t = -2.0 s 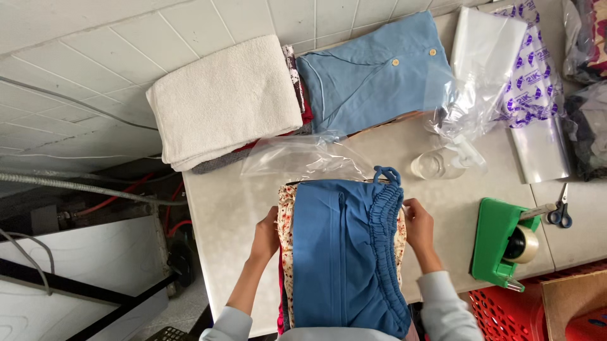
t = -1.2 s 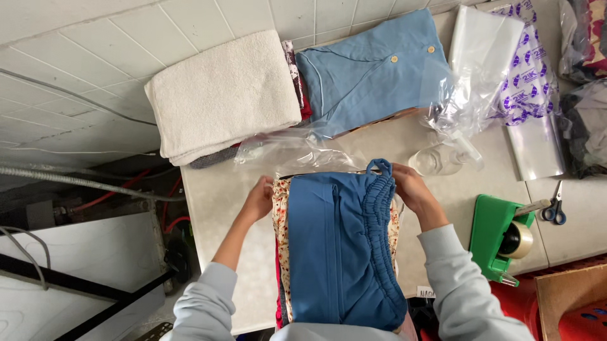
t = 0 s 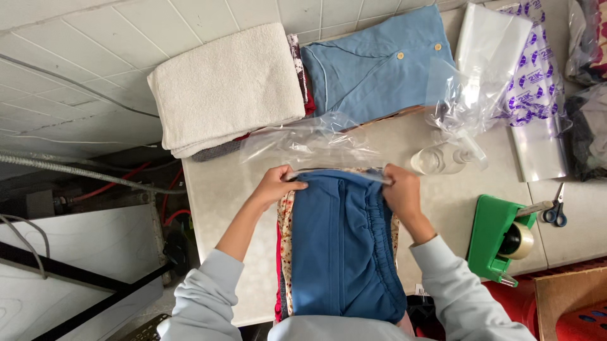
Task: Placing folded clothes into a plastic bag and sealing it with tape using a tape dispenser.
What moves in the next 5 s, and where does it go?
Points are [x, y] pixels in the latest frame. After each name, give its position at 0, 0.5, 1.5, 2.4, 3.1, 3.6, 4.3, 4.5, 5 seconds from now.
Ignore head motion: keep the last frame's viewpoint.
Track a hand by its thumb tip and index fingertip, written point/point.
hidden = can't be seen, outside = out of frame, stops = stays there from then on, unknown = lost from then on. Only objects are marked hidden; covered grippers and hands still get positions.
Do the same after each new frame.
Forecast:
clothes stack topped with dark blue shorts: [341, 246] [338, 247] [338, 247] [338, 247] [338, 247] [329, 248] [332, 248] [334, 253] [334, 256]
clear plastic bag: [311, 150] [311, 159] [325, 178] [338, 194] [328, 205] [323, 217] [328, 227] [331, 233] [330, 232]
left hand: [304, 190]/[294, 188] [310, 199]/[292, 208] [288, 222]/[288, 220] [294, 279]/[288, 258] [249, 269]/[265, 251] [258, 231]/[289, 230] [270, 233]/[284, 220] [269, 261]/[296, 252] [277, 238]/[279, 230]
right hand: [388, 184]/[387, 186] [370, 195]/[385, 215] [396, 243]/[396, 213] [388, 272]/[384, 268] [408, 259]/[406, 245] [375, 206]/[378, 204] [378, 221]/[380, 204] [388, 251]/[384, 235] [378, 237]/[382, 211]

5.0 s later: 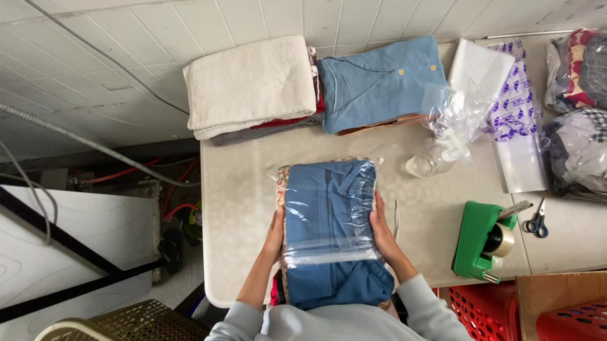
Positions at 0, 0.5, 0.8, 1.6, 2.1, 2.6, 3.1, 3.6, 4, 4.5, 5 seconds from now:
clothes stack topped with dark blue shorts: [332, 234] [332, 235] [330, 236] [329, 236] [333, 255] [331, 249] [331, 255] [333, 260] [330, 259] [331, 251] [333, 249]
clear plastic bag: [330, 212] [330, 210] [329, 211] [334, 169] [337, 187] [330, 184] [333, 186] [334, 191] [314, 201] [311, 210] [334, 237]
left hand: [284, 205]/[284, 206] [283, 263]/[279, 240] [291, 271]/[290, 247] [260, 259]/[270, 248] [259, 279]/[265, 291] [259, 278]/[260, 277] [260, 250]/[264, 253] [259, 248]/[259, 256] [247, 265]/[248, 261] [265, 281]/[257, 289] [258, 299]/[263, 308]
right hand: [373, 216]/[378, 197] [383, 266]/[390, 245] [378, 255]/[383, 249] [391, 250]/[383, 242] outside/[593, 8] [434, 232]/[421, 225] [380, 254]/[379, 231] [402, 239]/[399, 224] [405, 242]/[402, 234] [401, 238]/[402, 234] [442, 264]/[435, 249]

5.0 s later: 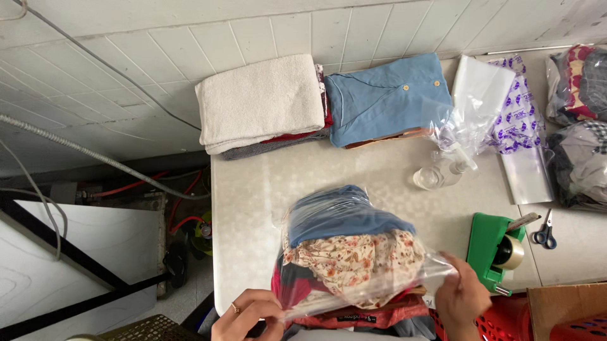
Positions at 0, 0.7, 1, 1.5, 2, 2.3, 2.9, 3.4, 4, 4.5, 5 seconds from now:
clothes stack topped with dark blue shorts: [349, 263] [344, 258] [347, 252] [358, 266] [354, 273] [368, 236] [385, 244] [385, 278] [409, 234] [414, 212] [414, 212]
clear plastic bag: [349, 251] [347, 252] [364, 256] [370, 266] [372, 271] [373, 218] [386, 253] [379, 275] [413, 241] [418, 213] [418, 213]
clothes stack topped with white towel: [262, 105] [262, 105] [262, 105] [262, 105] [262, 105] [262, 105] [262, 105] [262, 105] [262, 105] [262, 105] [259, 119]
left hand: [280, 315]/[286, 324] [266, 310]/[263, 321] [211, 321]/outside [298, 323]/[302, 315] [254, 324]/[263, 301] [283, 238]/[249, 244] outside outside/[295, 335] [369, 284]/[363, 249] [215, 150]/[225, 166] [221, 164]/[222, 175]
right hand: [456, 277]/[448, 262] [428, 266]/[427, 266] [532, 260]/[535, 252] [449, 338]/[422, 287] [509, 312]/[497, 283] [527, 203]/[504, 202] outside/[468, 333] outside [445, 246]/[464, 232] [312, 124]/[321, 149] [302, 144]/[313, 159]

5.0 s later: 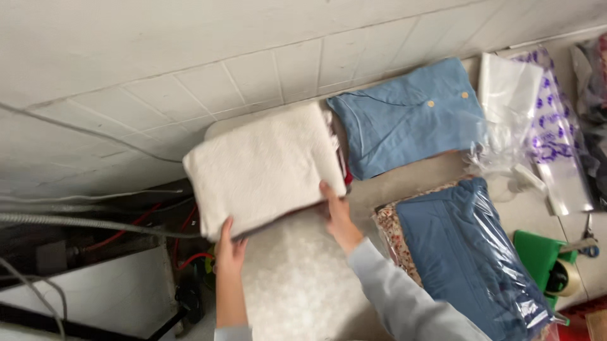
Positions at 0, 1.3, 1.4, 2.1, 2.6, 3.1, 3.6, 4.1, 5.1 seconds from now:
clothes stack topped with white towel: [266, 169] [261, 185] [261, 185] [261, 185] [261, 185] [261, 185] [203, 205] [255, 200] [223, 163]
clothes stack topped with light blue buttoned shirt: [406, 117] [405, 118] [406, 115] [343, 113] [259, 193] [266, 189] [280, 186] [320, 147] [303, 142]
clear spray bottle: [512, 182] [512, 182] [512, 182] [512, 182] [512, 182] [512, 182] [512, 182] [506, 180] [338, 258]
left hand: [229, 225]/[230, 231] [380, 129]/[365, 142] [381, 130]/[365, 143] [245, 184]/[249, 168] [219, 229]/[205, 219] [192, 212]/[193, 216] [224, 215]/[239, 206] [276, 191]/[280, 199] [221, 217]/[245, 225]
right hand: [318, 188]/[329, 196] [447, 100]/[444, 101] [448, 94]/[447, 94] [427, 71]/[427, 49] [313, 176]/[323, 156] [329, 154]/[338, 146] [536, 211]/[569, 203] [489, 180]/[512, 175] [329, 268]/[336, 251]

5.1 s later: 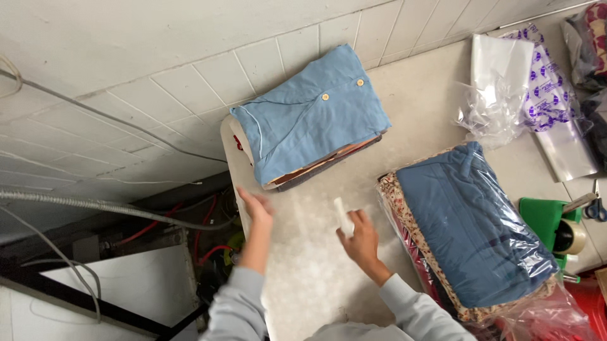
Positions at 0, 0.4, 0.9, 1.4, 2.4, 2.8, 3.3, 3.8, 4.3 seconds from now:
clothes stack topped with white towel: [239, 140] [239, 140] [289, 173] [327, 182] [251, 223] [302, 237] [332, 236] stops
clothes stack topped with light blue buttoned shirt: [309, 117] [309, 117] [290, 125] [268, 153] [309, 172] [315, 162] [323, 157] stops
clear spray bottle: [347, 225] [350, 208] [365, 236] [365, 226] [351, 223] [381, 208] [359, 288] [311, 220] [427, 192]
left hand: [239, 190]/[260, 199] [285, 174]/[299, 188] [246, 155]/[253, 170] [215, 160]/[227, 178] [226, 195]/[220, 187] [277, 211]/[265, 219] [250, 237]/[269, 224] [231, 262]/[251, 247] [265, 252]/[263, 246]
right hand: [339, 235]/[345, 219] [346, 216]/[355, 200] [349, 236]/[361, 223] [354, 223]/[355, 221] [352, 200]/[350, 203] [364, 210]/[381, 188] [354, 297]/[352, 277] [293, 223]/[297, 209] [426, 202]/[429, 197]

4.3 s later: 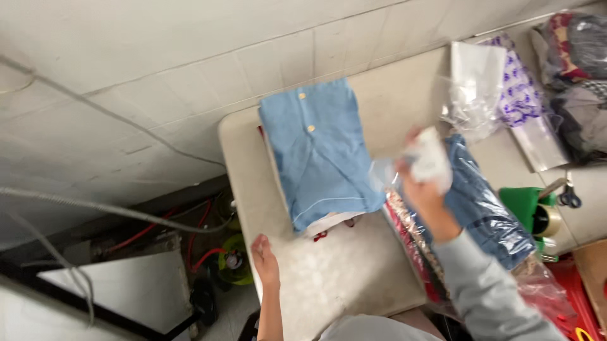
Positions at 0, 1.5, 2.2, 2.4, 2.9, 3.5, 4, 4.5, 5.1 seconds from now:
clothes stack topped with light blue buttoned shirt: [319, 154] [319, 154] [319, 154] [319, 154] [319, 154] [319, 154] [319, 154] [319, 154] [326, 215]
clear spray bottle: [413, 166] hidden [409, 98] stops
crumpled clear plastic bag: [470, 106] [448, 113] [292, 197] [337, 211] [295, 222] [309, 184] [298, 165] [279, 70] [280, 142]
left hand: [264, 244]/[261, 240] [366, 189]/[374, 184] [242, 224]/[245, 213] [286, 225]/[274, 194] [276, 173]/[283, 154] [248, 185]/[249, 177] [224, 163]/[228, 165] [267, 96]/[263, 95] [267, 168]/[273, 169]
right hand: [412, 173]/[415, 172] [562, 98]/[580, 93] [379, 214]/[373, 221] [402, 199]/[398, 194] [353, 190]/[319, 134] [371, 162]/[367, 168] [354, 135]/[357, 145] [340, 70]/[338, 69] [326, 144]/[327, 153]

